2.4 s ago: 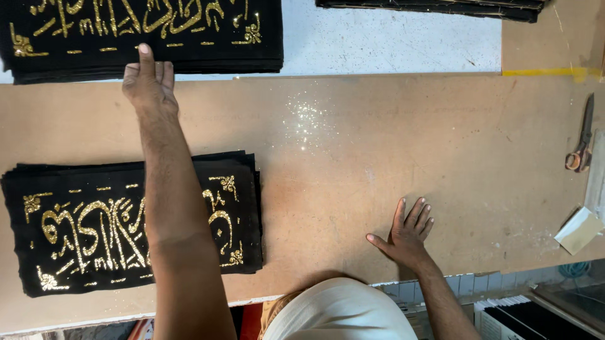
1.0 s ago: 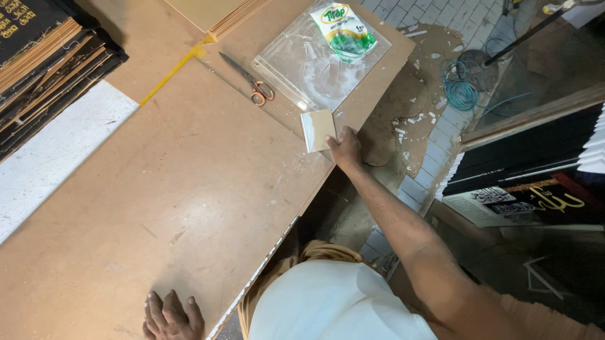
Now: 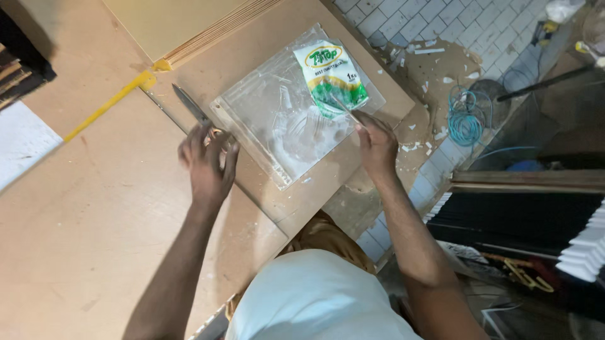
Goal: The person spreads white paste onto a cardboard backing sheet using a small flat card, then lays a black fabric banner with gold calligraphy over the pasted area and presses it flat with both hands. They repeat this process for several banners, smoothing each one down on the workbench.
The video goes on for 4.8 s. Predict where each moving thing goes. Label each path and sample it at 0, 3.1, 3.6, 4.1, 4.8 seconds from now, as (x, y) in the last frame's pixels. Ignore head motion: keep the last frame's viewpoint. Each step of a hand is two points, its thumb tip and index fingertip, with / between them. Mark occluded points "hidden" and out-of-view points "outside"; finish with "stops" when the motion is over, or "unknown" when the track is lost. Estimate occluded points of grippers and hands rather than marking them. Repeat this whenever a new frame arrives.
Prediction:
small flat spreader card: (346, 110) (326, 144) (263, 253) outside outside
rectangular cardboard backing sheet: (175, 21) hidden (187, 265) (195, 241) (209, 227)
right hand: (358, 129)/(356, 116) (338, 164)/(332, 159) (296, 237)/(290, 226) (232, 312)/(229, 305) outside

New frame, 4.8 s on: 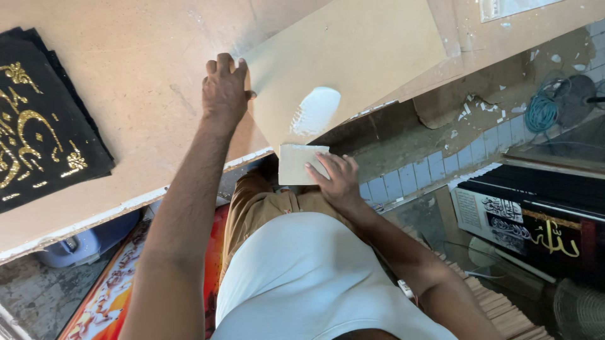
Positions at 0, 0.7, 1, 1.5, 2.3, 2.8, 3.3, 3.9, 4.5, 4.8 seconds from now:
small flat spreader card: (302, 164) (321, 151) (357, 147) (331, 144) (314, 134) (300, 166) (424, 154) (377, 120) (335, 128) (293, 141)
rectangular cardboard backing sheet: (340, 57) (335, 71) (306, 83) (300, 86) (298, 83) (301, 72) (331, 114) (320, 93) stops
left hand: (253, 98)/(239, 61) (256, 100)/(242, 68) (259, 132)/(246, 139) (259, 117)/(257, 75) (257, 113)/(255, 75) (260, 110)/(256, 77) (261, 120)/(253, 98) (237, 132)/(220, 100) (241, 133)/(215, 83) (245, 131)/(220, 83)
right hand: (324, 167)/(310, 158) (324, 167)/(322, 160) (361, 163)/(356, 152) (335, 168)/(333, 154) (322, 153)/(322, 144) (318, 183)/(315, 175) (429, 166)/(424, 157) (382, 142)/(376, 130) (346, 152)/(345, 146) (296, 169)/(294, 159)

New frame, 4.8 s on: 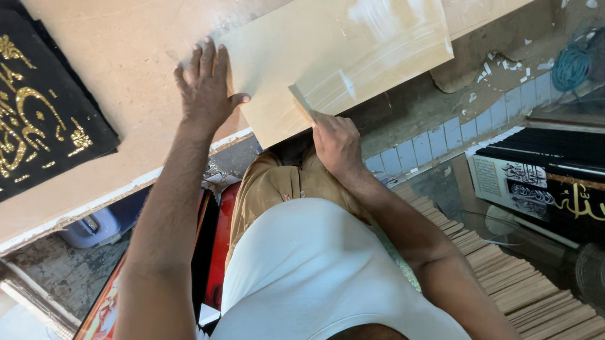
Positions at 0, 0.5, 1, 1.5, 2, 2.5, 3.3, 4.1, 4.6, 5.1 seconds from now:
small flat spreader card: (302, 104) (425, 15) (272, 112) (307, 132) (344, 140) (360, 102) (292, 117) (388, 112) (446, 71) (387, 60)
rectangular cardboard backing sheet: (333, 53) (336, 45) (335, 52) (335, 51) (311, 65) (259, 9) (263, 25) (287, 31) (354, 43) (333, 39)
left hand: (250, 99)/(219, 46) (253, 98)/(225, 47) (241, 85)/(227, 48) (241, 85)/(226, 48) (245, 141)/(240, 150) (266, 128)/(256, 137) (248, 107)/(235, 69) (271, 115)/(284, 91) (286, 117)/(241, 68) (275, 136)/(242, 108)
right hand: (307, 135)/(305, 124) (417, 27)/(418, 25) (289, 121)/(284, 110) (315, 146)/(307, 140) (358, 153)/(349, 142) (366, 119)/(364, 108) (310, 143)/(306, 137) (395, 126)/(389, 119) (459, 82)/(450, 78) (388, 93)/(386, 87)

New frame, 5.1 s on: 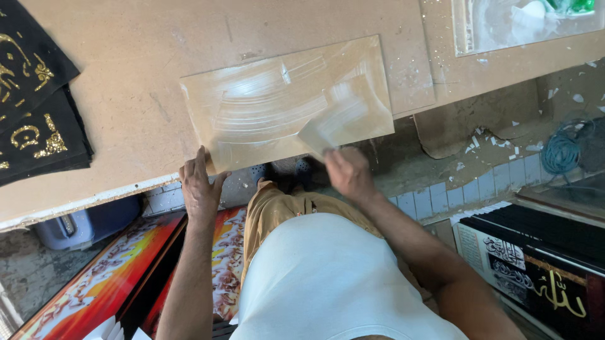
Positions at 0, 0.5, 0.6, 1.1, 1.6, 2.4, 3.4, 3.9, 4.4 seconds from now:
small flat spreader card: (329, 128) (268, 177) (295, 140) (371, 121) (464, 50) (442, 52) stops
rectangular cardboard backing sheet: (290, 104) (289, 103) (290, 103) (267, 107) (254, 108) stops
black banner with gold calligraphy: (23, 61) (23, 61) (23, 61) (23, 61) (23, 61) (23, 61) outside outside outside
left hand: (230, 177)/(201, 149) (229, 176)/(200, 148) (229, 176)/(199, 148) (215, 174)/(180, 148) (174, 215)/(138, 211) (84, 128)/(68, 115) outside outside outside
right hand: (330, 156)/(329, 151) (292, 172)/(291, 169) (315, 151)/(314, 147) (385, 129)/(381, 125) (463, 44)/(447, 43) (440, 163)/(430, 159) (364, 158)/(364, 154) (33, 255)/outside (243, 198)/(225, 190)

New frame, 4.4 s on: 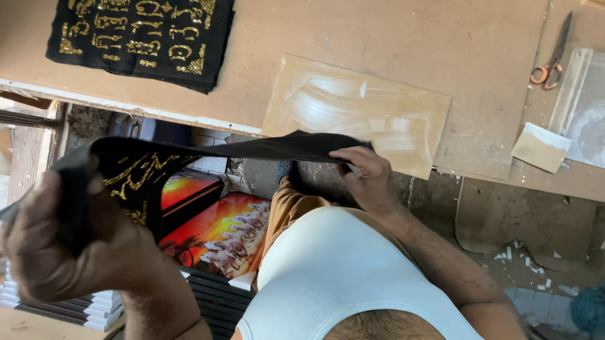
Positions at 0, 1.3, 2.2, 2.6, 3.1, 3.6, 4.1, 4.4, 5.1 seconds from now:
black banner with gold calligraphy: (194, 161) (368, 87) (361, 82) (353, 87) (350, 89) (349, 97) (349, 92) (350, 96) (362, 72)
left hand: (97, 168)/(54, 172) (283, 58)/(281, 58) (280, 52)/(277, 48) (273, 50)/(271, 50) (273, 46)/(270, 51) (271, 54)/(270, 55) (269, 61)/(264, 66) (264, 78)/(261, 81) (265, 45)/(263, 46)
right hand: (339, 168)/(332, 153) (449, 104)/(453, 103) (456, 99)/(462, 96) (453, 99)/(457, 98) (454, 94)/(458, 95) (452, 93)/(455, 97) (445, 108)/(444, 111) (443, 121)/(444, 123) (472, 98)/(476, 99)

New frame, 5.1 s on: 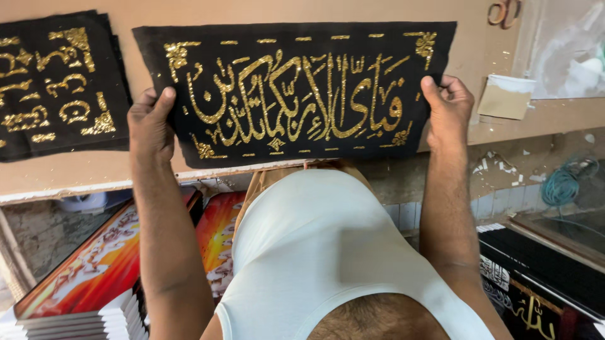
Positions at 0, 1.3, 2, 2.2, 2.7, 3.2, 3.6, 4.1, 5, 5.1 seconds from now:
black banner with gold calligraphy: (298, 94) (306, 100) (299, 104) (299, 103) (298, 105) (296, 106) (296, 106) (295, 106) (300, 138) (299, 137)
left hand: (170, 89)/(169, 87) (160, 81)/(178, 79) (182, 79)/(162, 77) (247, 94)/(222, 69) (247, 116)/(212, 86) (300, 92)/(281, 54) (244, 87)/(204, 60) (250, 128)/(218, 100) (247, 198)/(208, 152) (241, 194)/(208, 152)
right hand: (427, 79)/(433, 77) (437, 76)/(422, 71) (425, 79)/(424, 81) (375, 96)/(396, 76) (355, 107)/(389, 78) (300, 108)/(318, 63) (350, 85)/(389, 53) (347, 130)/(377, 93) (356, 189)/(377, 135) (357, 184)/(376, 135)

